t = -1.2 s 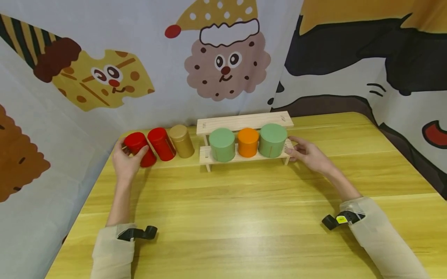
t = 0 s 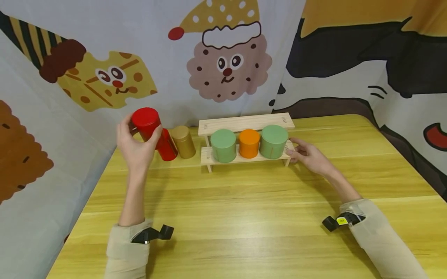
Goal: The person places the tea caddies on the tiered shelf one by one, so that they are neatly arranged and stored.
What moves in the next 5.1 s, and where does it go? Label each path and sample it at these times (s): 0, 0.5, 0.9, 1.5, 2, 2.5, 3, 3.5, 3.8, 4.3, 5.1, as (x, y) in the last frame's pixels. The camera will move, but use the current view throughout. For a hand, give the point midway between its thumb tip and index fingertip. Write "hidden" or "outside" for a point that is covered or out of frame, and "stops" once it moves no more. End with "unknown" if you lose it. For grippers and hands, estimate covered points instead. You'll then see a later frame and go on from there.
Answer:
red tea caddy: (149, 128) (178, 122) (197, 116) (230, 110) (255, 104) (267, 101) (273, 105) stops
left hand: (147, 119) (177, 112) (197, 107) (233, 101) (258, 95) (270, 91) (275, 93) (276, 94) (274, 95) (260, 94) (236, 104)

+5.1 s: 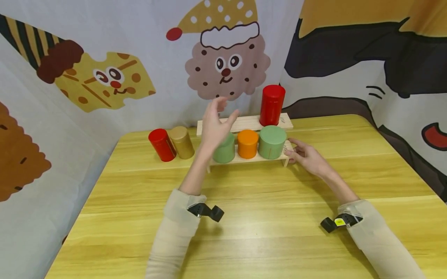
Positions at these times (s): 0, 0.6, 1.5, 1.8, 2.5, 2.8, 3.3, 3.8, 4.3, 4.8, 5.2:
red tea caddy: (162, 146) (162, 146) (162, 146) (162, 146) (162, 145) (162, 144) (161, 144) (154, 137) (150, 127) (167, 120) (188, 117)
left hand: (234, 105) (212, 113) (176, 126) (165, 129) (157, 137) (158, 139) (159, 139) (153, 131) (148, 122) (164, 115) (186, 113)

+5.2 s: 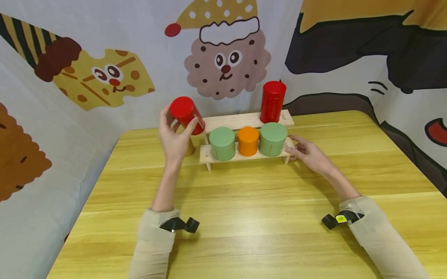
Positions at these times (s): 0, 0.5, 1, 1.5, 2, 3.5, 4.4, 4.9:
red tea caddy: (187, 115) (203, 110) (221, 106) (236, 105) (245, 106) stops
left hand: (185, 110) (202, 104) (220, 99) (237, 97) (246, 96) (234, 101) (202, 114) (186, 120)

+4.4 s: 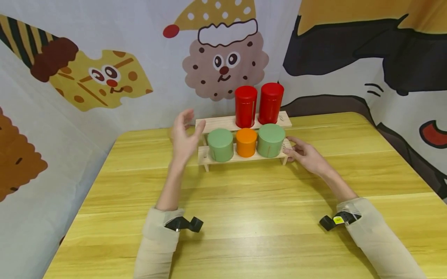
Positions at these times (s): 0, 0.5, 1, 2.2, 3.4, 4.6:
gold tea caddy: (173, 136) (173, 136) (173, 136) (181, 142) (176, 129) (197, 117)
left hand: (200, 115) (184, 121) (177, 127) (179, 134) (174, 120) (196, 107)

